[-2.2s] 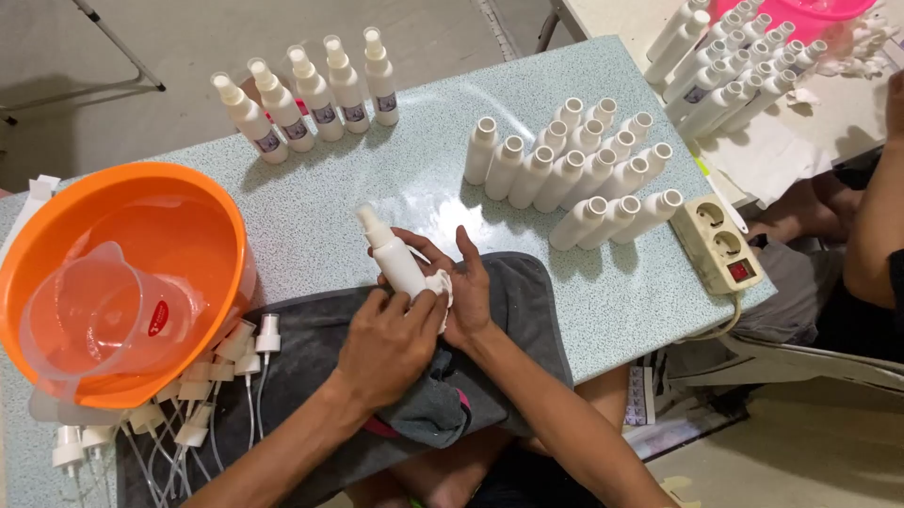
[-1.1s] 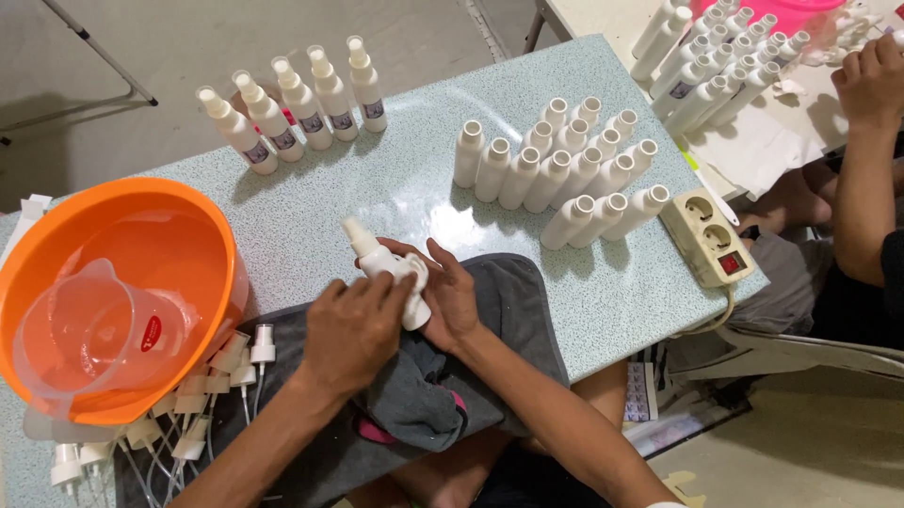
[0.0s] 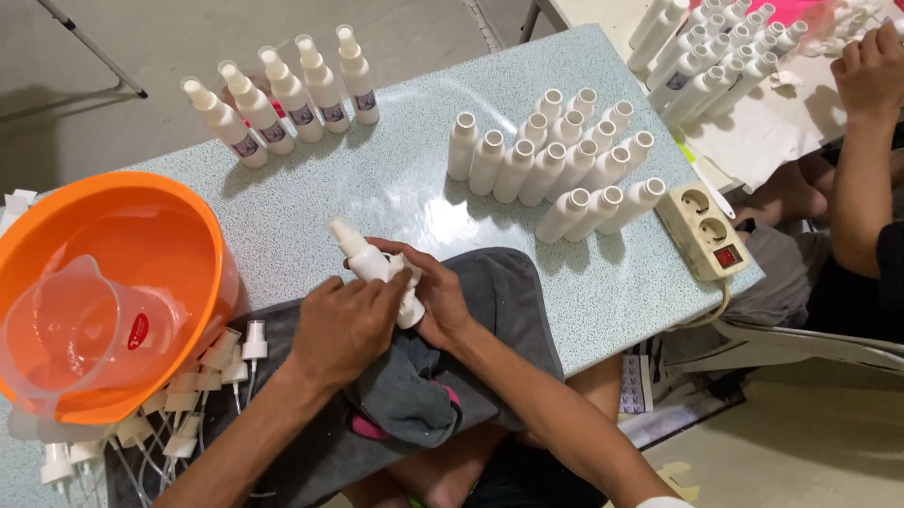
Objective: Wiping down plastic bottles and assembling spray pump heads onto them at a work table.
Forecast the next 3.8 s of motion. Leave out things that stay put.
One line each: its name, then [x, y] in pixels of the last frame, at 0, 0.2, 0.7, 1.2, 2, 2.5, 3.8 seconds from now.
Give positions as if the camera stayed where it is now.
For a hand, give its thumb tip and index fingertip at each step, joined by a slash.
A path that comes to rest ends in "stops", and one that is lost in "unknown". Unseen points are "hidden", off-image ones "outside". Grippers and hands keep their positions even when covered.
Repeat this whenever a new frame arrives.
crumpled white tissue: [404, 274] [378, 251] [383, 246] [397, 255] [395, 256] [404, 260] [412, 277]
left hand: [393, 297]/[405, 277] [378, 276]/[378, 257] [376, 277]/[382, 253] [389, 287]/[399, 265] [386, 276]/[397, 263] [398, 291]/[404, 278] [413, 303]/[418, 299]
right hand: [405, 246]/[364, 238] [405, 255]/[369, 246] [410, 249]/[369, 243] [415, 235]/[364, 233] [420, 241]/[374, 243] [426, 237]/[374, 246] [436, 227]/[375, 231]

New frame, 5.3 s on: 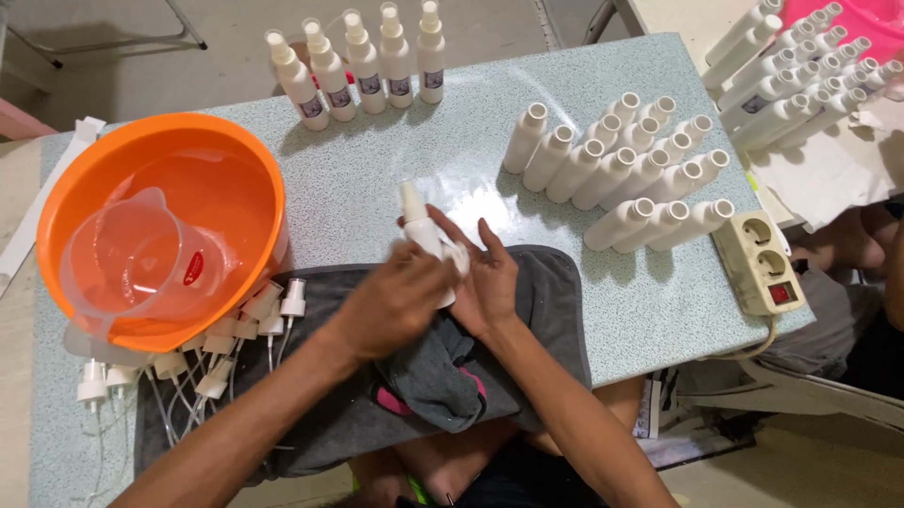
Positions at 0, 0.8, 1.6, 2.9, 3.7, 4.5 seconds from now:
white spray bottle with pump head: [427, 244] [440, 255] [444, 253] [445, 250] [446, 261] [445, 259]
crumpled white tissue: [453, 255] [445, 217] [464, 241] [482, 277] [461, 237] [455, 224]
left hand: [452, 283]/[459, 280] [454, 293]/[443, 234] [469, 276]/[470, 259] [473, 311]/[481, 292] [452, 275]/[458, 259] [449, 264]/[453, 245]
right hand: [483, 220]/[425, 206] [494, 225]/[436, 216] [479, 225]/[436, 219] [480, 218]/[417, 232] [476, 221]/[427, 230] [476, 230]/[425, 233]

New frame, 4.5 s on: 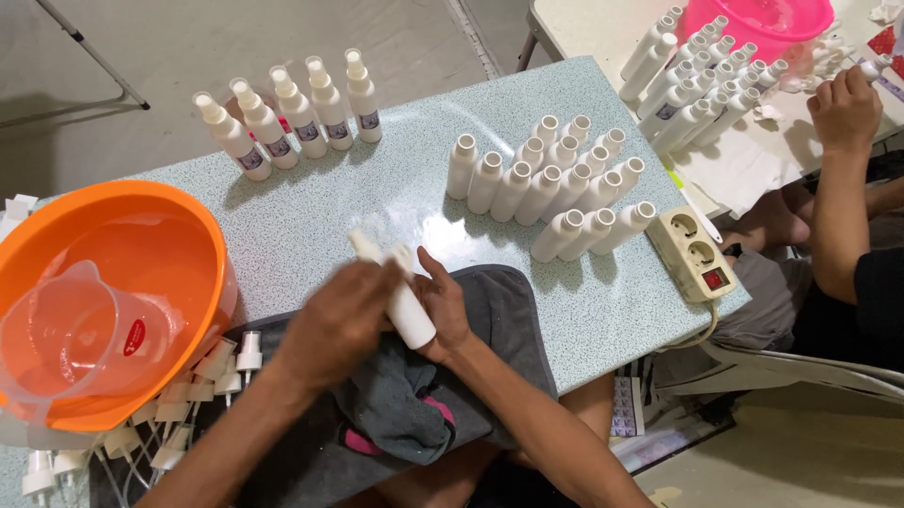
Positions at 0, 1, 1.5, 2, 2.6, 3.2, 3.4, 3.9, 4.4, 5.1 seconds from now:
crumpled white tissue: [397, 258] [385, 250] [390, 245] [388, 253] [418, 293] [414, 287] [398, 269] [404, 276] [419, 298] [387, 255]
left hand: [395, 298]/[398, 279] [388, 285]/[386, 267] [391, 297]/[389, 265] [391, 289]/[391, 271] [419, 331]/[424, 305] [409, 321]/[414, 301] [394, 303]/[399, 281] [400, 310]/[403, 300] [413, 333]/[414, 328] [401, 316]/[386, 278]
right hand: [424, 260]/[374, 269] [429, 259]/[370, 270] [435, 246]/[375, 258] [431, 253]/[374, 262] [426, 243]/[365, 270] [420, 248]/[361, 266] [419, 251]/[359, 262] stops

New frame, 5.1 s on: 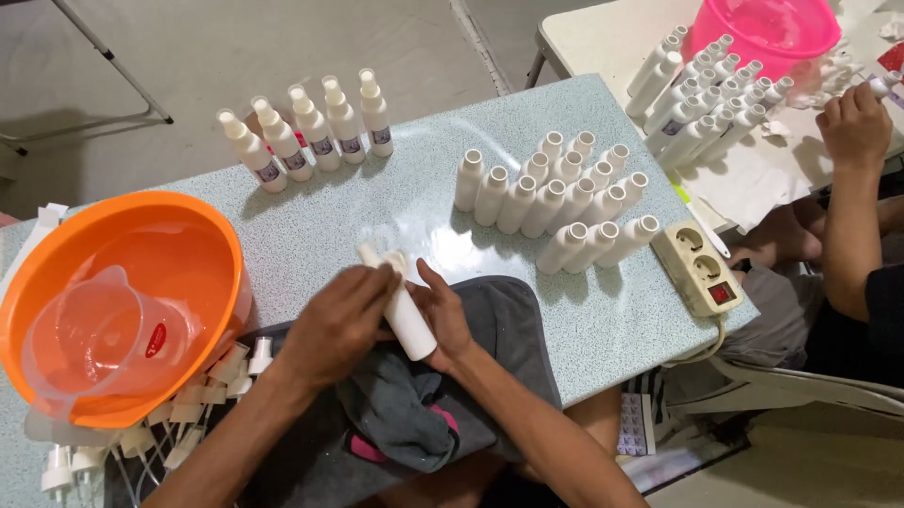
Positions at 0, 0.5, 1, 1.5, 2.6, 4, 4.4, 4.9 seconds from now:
white spray bottle with pump head: [401, 306] [402, 303] [399, 296] [392, 293] [385, 305] [377, 298] [375, 295] [386, 281]
crumpled white tissue: [394, 262] [406, 277] [422, 295] [425, 311] [404, 286] [382, 261] [361, 244] [378, 253]
left hand: [406, 322]/[393, 285] [400, 311]/[405, 301] [407, 328]/[423, 309] [416, 340]/[425, 322] [391, 326]/[405, 300] [370, 300]/[382, 270] [352, 267]/[369, 255] [371, 279]/[378, 268]
right hand: [424, 265]/[372, 278] [427, 257]/[371, 274] [435, 254]/[376, 275] [435, 253]/[372, 265] [421, 264]/[372, 267] [386, 299]/[366, 273] [380, 305]/[371, 265] [406, 292]/[392, 255]

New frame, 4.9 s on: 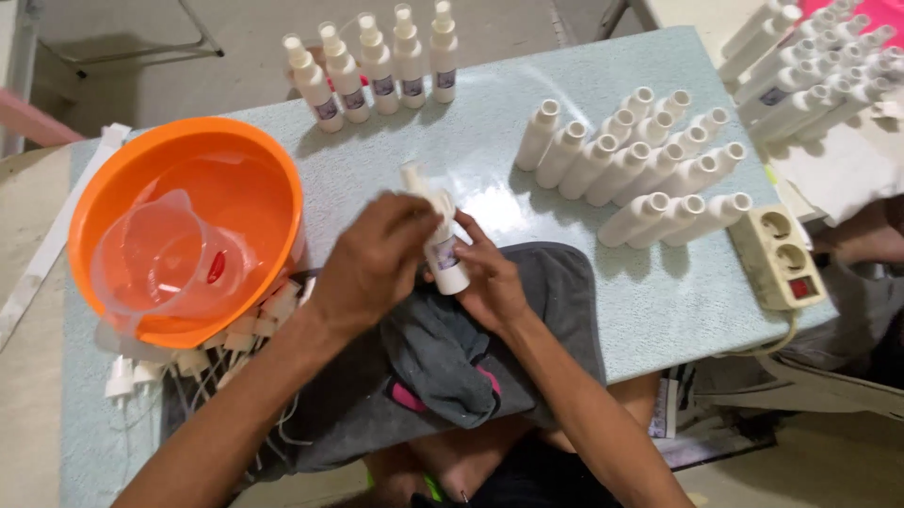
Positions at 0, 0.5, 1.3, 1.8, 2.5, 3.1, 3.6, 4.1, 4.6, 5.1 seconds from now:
white spray bottle with pump head: [438, 237] [430, 246] [423, 249] [424, 243] [424, 240] [431, 245] [431, 238] [445, 237] stops
crumpled white tissue: [439, 206] [435, 201] [425, 198] [444, 223] [447, 222] [429, 198] [454, 226] [423, 195] [465, 231] [470, 244]
left hand: [430, 232]/[439, 221] [427, 231]/[432, 217] [410, 236]/[427, 207] [436, 255]/[450, 229] [443, 253]/[449, 241] [420, 224]/[432, 215] [441, 248]/[450, 240] [416, 216]/[429, 212] [465, 263]/[465, 246] [462, 276]/[468, 259]
right hand: [459, 250]/[445, 211] [433, 260]/[432, 216] [425, 275]/[420, 222] [429, 266]/[421, 224] [429, 266]/[424, 224] [433, 265]/[421, 226] [444, 262]/[426, 229] [460, 243]/[423, 216] [473, 228]/[439, 224] [472, 221]/[429, 220]

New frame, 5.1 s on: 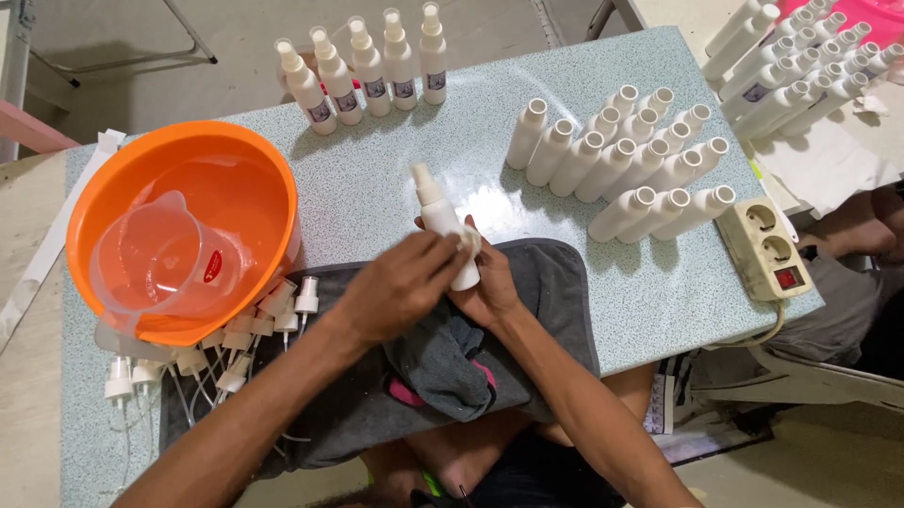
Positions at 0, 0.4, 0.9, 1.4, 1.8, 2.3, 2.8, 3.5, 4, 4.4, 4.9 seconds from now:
white spray bottle with pump head: [445, 229] [451, 226] [450, 232] [454, 234] [463, 224] [461, 229] [467, 234] [464, 244] [468, 239] [472, 248] [473, 252]
crumpled white tissue: [468, 240] [479, 259] [475, 257] [468, 239] [483, 264] [486, 270] [494, 280] [471, 233] [486, 250] [473, 216] [482, 239]
left hand: [461, 271]/[466, 255] [471, 291]/[479, 277] [471, 286]/[475, 272] [468, 268]/[465, 255] [477, 285]/[488, 272] [476, 287]/[490, 272] [488, 300]/[489, 295] [473, 267]/[470, 249] [473, 268]/[482, 258] [486, 274]/[467, 226] [495, 290]/[483, 255]
right hand: [470, 217]/[427, 217] [475, 213]/[425, 220] [472, 215]/[418, 219] [475, 217]/[430, 224] [486, 209]/[433, 200] [477, 212]/[431, 195] [490, 214]/[440, 198] [481, 220]/[433, 206] [481, 213]/[432, 205] [491, 232]/[461, 232] [479, 222]/[437, 224]

